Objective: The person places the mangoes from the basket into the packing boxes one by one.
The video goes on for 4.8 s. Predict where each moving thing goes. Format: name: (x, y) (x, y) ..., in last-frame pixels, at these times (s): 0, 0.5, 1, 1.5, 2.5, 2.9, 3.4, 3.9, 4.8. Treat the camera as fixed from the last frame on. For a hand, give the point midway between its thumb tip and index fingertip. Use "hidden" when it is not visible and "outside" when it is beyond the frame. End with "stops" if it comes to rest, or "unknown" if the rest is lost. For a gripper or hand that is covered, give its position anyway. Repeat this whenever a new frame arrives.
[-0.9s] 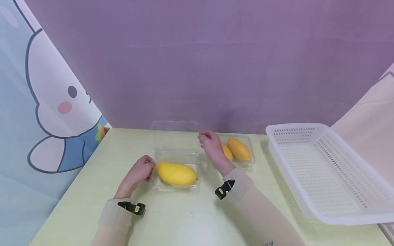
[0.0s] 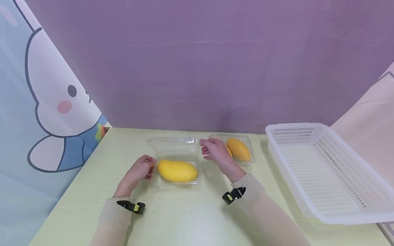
right hand: (199, 143) (199, 154) (199, 164) (199, 169) (198, 172) (199, 172) (199, 178) (198, 176) (198, 173)

